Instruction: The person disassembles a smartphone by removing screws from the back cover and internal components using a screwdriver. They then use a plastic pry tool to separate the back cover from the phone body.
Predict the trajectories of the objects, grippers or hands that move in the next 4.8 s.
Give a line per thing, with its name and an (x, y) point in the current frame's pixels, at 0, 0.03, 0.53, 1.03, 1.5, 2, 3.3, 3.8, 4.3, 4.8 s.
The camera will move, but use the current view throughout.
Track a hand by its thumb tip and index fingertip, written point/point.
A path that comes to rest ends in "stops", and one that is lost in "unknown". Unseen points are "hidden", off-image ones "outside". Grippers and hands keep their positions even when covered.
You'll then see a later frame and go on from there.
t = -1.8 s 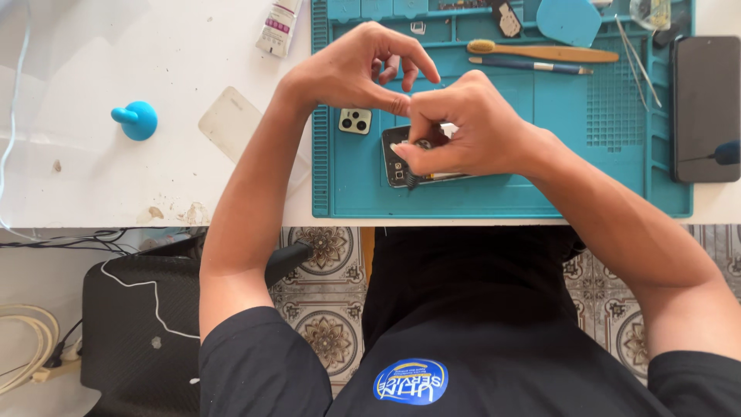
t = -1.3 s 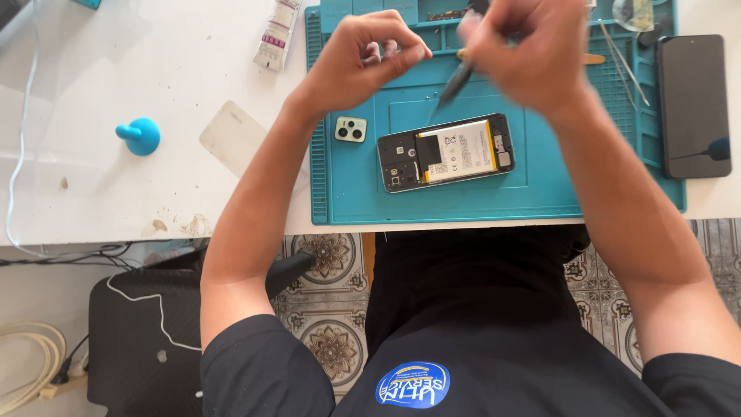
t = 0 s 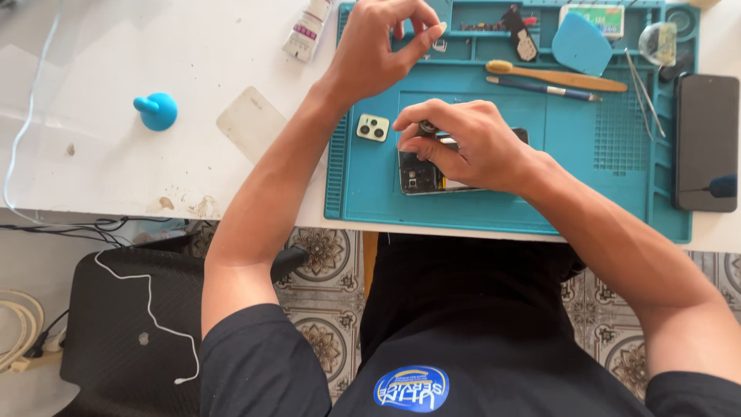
left hand: (439, 28)/(433, 29) (440, 30)/(433, 31) (444, 38)/(435, 38) (436, 42)/(426, 42) (440, 38)/(430, 38) outside (403, 175)/(361, 169) (348, 142)/(368, 142) (402, 166)/(395, 147) (395, 165)/(384, 148)
right hand: (405, 141)/(402, 120) (405, 142)/(402, 122) (400, 154)/(398, 132) (397, 147)/(411, 135) (395, 152)/(411, 142) (383, 153)/(370, 128) (388, 167)/(384, 149) (384, 173)/(379, 149) (377, 174)/(376, 152) (379, 164)/(377, 146)

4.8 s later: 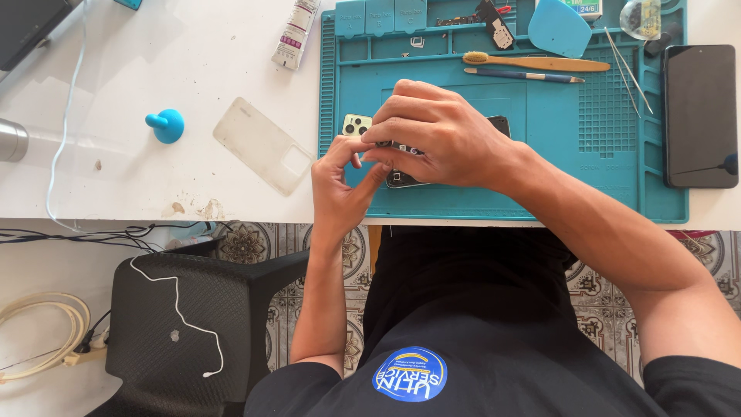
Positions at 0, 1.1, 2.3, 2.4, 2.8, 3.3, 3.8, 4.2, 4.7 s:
right hand: (373, 161)/(368, 144) (379, 146)/(376, 130) (378, 144)/(376, 130) (379, 145)/(376, 131) (378, 148)/(374, 131) stops

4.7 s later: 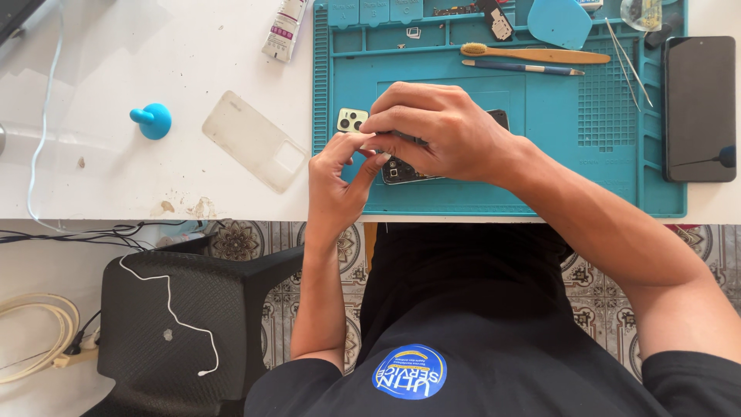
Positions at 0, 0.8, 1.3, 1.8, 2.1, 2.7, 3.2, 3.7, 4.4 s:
dark precision screwdriver: hidden hidden hidden hidden hidden (450, 45) (435, 76) hidden hidden
left hand: (388, 154)/(380, 135) (389, 153)/(380, 135) (390, 154)/(380, 142) (377, 154)/(366, 146) (352, 141)/(352, 161) (440, 95)/(432, 68) (430, 64)/(430, 59) (379, 164)/(376, 140) (397, 176)/(385, 158)
right hand: (372, 148)/(368, 129) (373, 148)/(370, 129) (372, 154)/(367, 136) (372, 162)/(362, 142) (376, 152)/(371, 137) (443, 14)/(447, 7) (446, 43)/(442, 48) (381, 149)/(382, 137) (378, 157)/(376, 147)

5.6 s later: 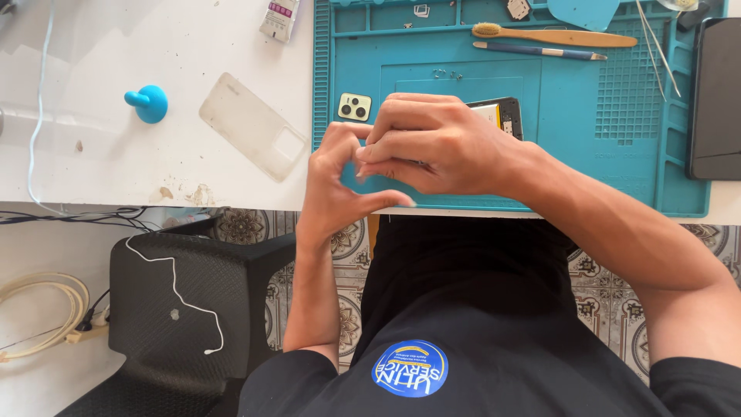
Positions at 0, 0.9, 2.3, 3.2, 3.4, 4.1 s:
dark precision screwdriver: hidden hidden (476, 19) (419, 141) (419, 143) hidden
left hand: (414, 201)/(374, 161) (410, 189)/(376, 147) (458, 65)/(455, 57) (436, 71)/(439, 60) (436, 71)/(439, 60) (424, 77)/(437, 50)
right hand: (373, 177)/(370, 159) (381, 168)/(372, 154) outside (407, 134)/(410, 124) (407, 136)/(409, 127) (409, 173)/(402, 158)

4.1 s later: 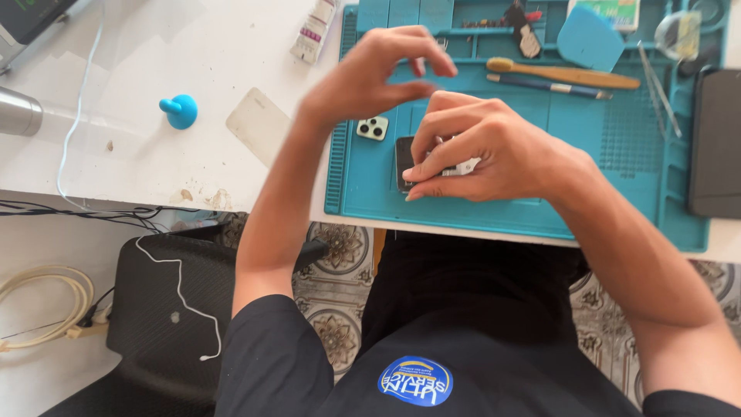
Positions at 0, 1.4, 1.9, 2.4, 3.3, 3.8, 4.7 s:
dark precision screwdriver: hidden hidden (445, 177) (443, 174) (455, 164) (524, 142) (539, 146)
left hand: (439, 104)/(453, 80) (450, 197)/(429, 162) (451, 195)/(443, 161) (448, 192)/(440, 167) (400, 160)/(417, 152) (436, 152)/(436, 139) (470, 120)/(468, 113)
right hand: (420, 193)/(414, 178) (428, 180)/(422, 161) (438, 182)/(424, 157) (428, 180)/(442, 156) (445, 169)/(458, 146) (528, 164)/(557, 150) (549, 168)/(579, 156)

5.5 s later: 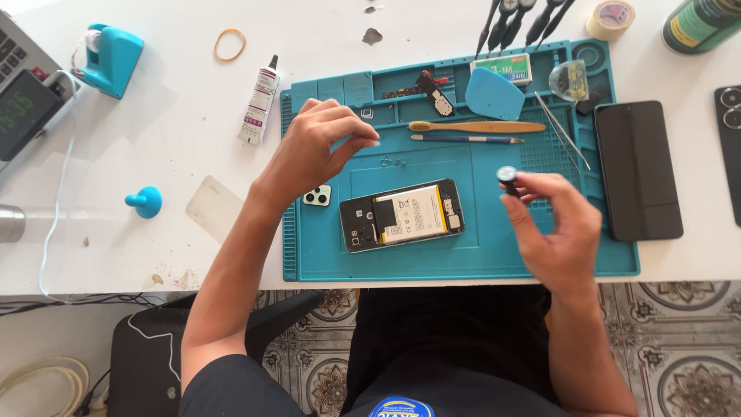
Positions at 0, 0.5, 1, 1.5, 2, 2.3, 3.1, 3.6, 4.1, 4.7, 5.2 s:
dark precision screwdriver: (509, 184) (517, 195) (589, 178) (671, 152) (468, 98) (462, 114) (465, 98) (444, 111) (444, 123) (453, 130) (444, 144)
opened smartphone with exposed battery: (402, 215) (405, 215) (420, 218) (435, 212) (435, 207) (434, 208) (423, 212) stops
left hand: (373, 143)/(371, 138) (403, 257)/(372, 180) (430, 252)/(411, 194) (458, 295)/(445, 196) (456, 279)/(454, 205) (453, 275)/(456, 218) (408, 62)/(417, 53) (386, 60)/(390, 83) (398, 74)/(390, 90) (401, 85)/(393, 95) (401, 88)/(393, 93)
right hand: (505, 196)/(520, 173) (508, 196)/(531, 160) (602, 169)/(645, 147) (662, 153)/(679, 145) (497, 107)/(523, 109) (477, 118)/(504, 118) (483, 94)/(470, 85) (457, 111)/(440, 94) (448, 131)/(444, 113) (458, 141)/(458, 124) (452, 156)/(451, 138)

